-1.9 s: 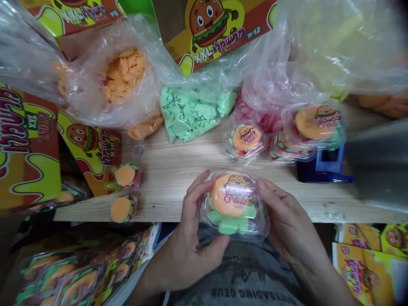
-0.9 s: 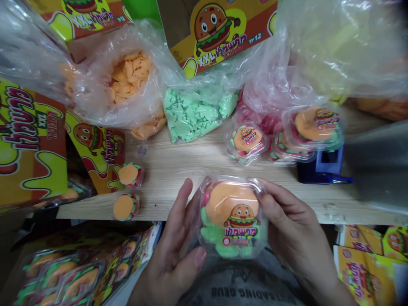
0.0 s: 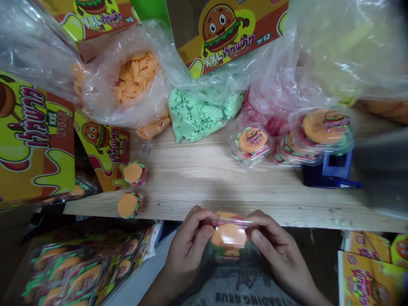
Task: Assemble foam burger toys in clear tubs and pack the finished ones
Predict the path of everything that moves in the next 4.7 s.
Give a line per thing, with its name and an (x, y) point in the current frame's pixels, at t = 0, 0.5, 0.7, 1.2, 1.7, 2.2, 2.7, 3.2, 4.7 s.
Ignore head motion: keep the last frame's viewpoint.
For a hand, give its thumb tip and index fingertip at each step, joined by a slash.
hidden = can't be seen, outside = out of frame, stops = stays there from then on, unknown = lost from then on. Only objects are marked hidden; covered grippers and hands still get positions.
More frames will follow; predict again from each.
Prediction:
clear tub with foam burger: (229, 238) (232, 257) (234, 259) (234, 270) (236, 275) (226, 243) (238, 260) (239, 258) (243, 218)
left hand: (208, 226)/(218, 222) (214, 254)/(224, 249) (210, 260)/(225, 255) (212, 273)/(225, 262) (215, 272)/(228, 268) (227, 216)/(228, 223) (236, 237)/(248, 246) (225, 230)/(226, 237) (220, 211)/(222, 206)
right hand: (251, 233)/(244, 226) (258, 258)/(245, 250) (268, 261)/(251, 255) (262, 286)/(248, 260) (254, 266)/(245, 267) (246, 243)/(239, 239) (256, 277)/(249, 242) (260, 255)/(252, 248) unknown

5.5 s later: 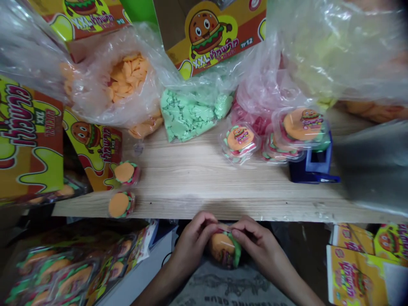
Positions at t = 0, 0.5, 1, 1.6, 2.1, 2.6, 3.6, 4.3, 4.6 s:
clear tub with foam burger: (224, 247) (232, 253) (234, 202) (229, 196) (224, 184) (222, 192) (209, 192) (199, 159) (203, 147)
left hand: (214, 226)/(217, 231) (226, 227)/(226, 235) (230, 198)/(222, 180) (217, 181)/(222, 176) (206, 176)/(210, 167) (199, 180)/(214, 174) (190, 178)/(215, 186) (142, 172)/(130, 161) (143, 169)/(121, 158)
right hand: (232, 233)/(227, 238) (232, 230)/(228, 236) (354, 180)/(353, 169) (324, 188)/(321, 197) (266, 251)/(274, 264) (237, 226)/(237, 233) (243, 228)/(240, 228) (207, 171)/(208, 175) (205, 164)/(205, 166)

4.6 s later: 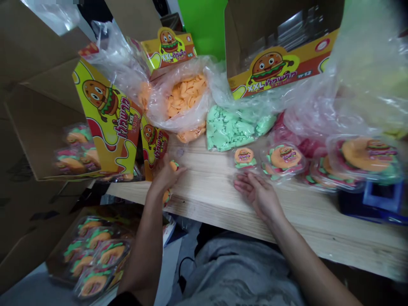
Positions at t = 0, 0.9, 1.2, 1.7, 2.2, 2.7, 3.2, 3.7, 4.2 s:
clear tub with foam burger: (166, 197) (230, 218) (248, 217) (252, 212) (251, 219) (252, 220) (250, 213) (258, 196) (259, 207)
clear tub with foam burger: (173, 166) (190, 178) (174, 186) (180, 187) stops
left hand: (184, 168)/(169, 156) (201, 172)/(183, 161) (207, 179)/(196, 162) (250, 226)/(249, 197) (253, 237)/(247, 213) (252, 243)/(248, 216) (238, 211)/(240, 211) (243, 198)/(240, 204) (254, 217)/(238, 175)
right hand: (247, 174)/(244, 176) (241, 204)/(241, 211) (263, 198)/(261, 200) (268, 212)/(262, 214) (270, 232)/(267, 220) (274, 232)/(264, 225) (271, 236)/(264, 228) (291, 229)/(284, 220) (296, 229)/(295, 202)

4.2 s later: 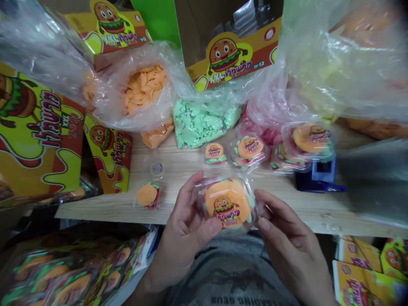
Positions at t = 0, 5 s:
clear tub with foam burger: (227, 205) (242, 195)
left hand: (218, 219)/(202, 176) (242, 188)/(227, 171)
right hand: (260, 220)/(258, 194) (348, 206)/(335, 212)

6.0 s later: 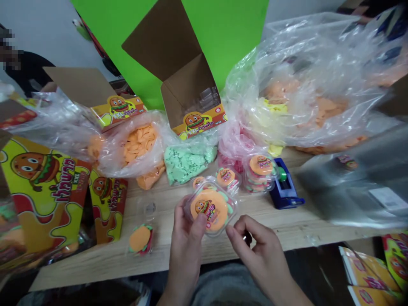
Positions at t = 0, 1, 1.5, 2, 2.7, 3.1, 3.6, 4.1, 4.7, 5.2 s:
clear tub with foam burger: (210, 210) (214, 225) (201, 229) (196, 225) stops
clear tub with foam burger: (141, 239) (141, 239) (141, 239) (153, 237) (211, 234) (216, 225) (217, 245) (218, 273) (220, 269) (217, 260)
left hand: (201, 210)/(193, 197) (204, 215)/(217, 224) (198, 230)/(192, 217) (151, 205)/(151, 206) (204, 240)/(206, 212) (215, 263)/(224, 242) (197, 238)/(206, 235) (208, 256)/(216, 262) (193, 264)/(197, 261) (186, 258)/(194, 230)
right hand: (229, 229)/(242, 248) (214, 243)/(216, 251) unknown

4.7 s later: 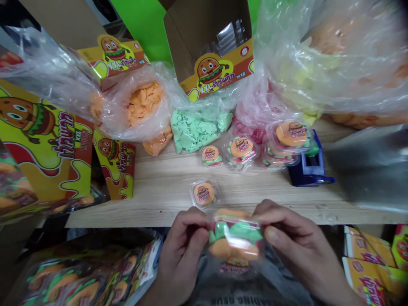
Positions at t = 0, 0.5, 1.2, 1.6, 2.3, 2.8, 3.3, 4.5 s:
clear tub with foam burger: (235, 240) (233, 231) (230, 240) (234, 239) (236, 240) (233, 231) (234, 224) (237, 232)
left hand: (203, 230)/(208, 228) (195, 225)/(205, 197) (214, 216)/(224, 217) (217, 217)/(227, 217) (217, 216)/(229, 213) (212, 208)/(220, 206) (220, 238)/(219, 200) (213, 226)/(224, 201)
right hand: (262, 230)/(254, 228) (258, 208)/(247, 201) (252, 225)/(248, 221) (244, 242)/(238, 222) (237, 241)/(225, 228) (243, 239)/(236, 216) (253, 234)/(245, 211) (273, 216)/(236, 206)

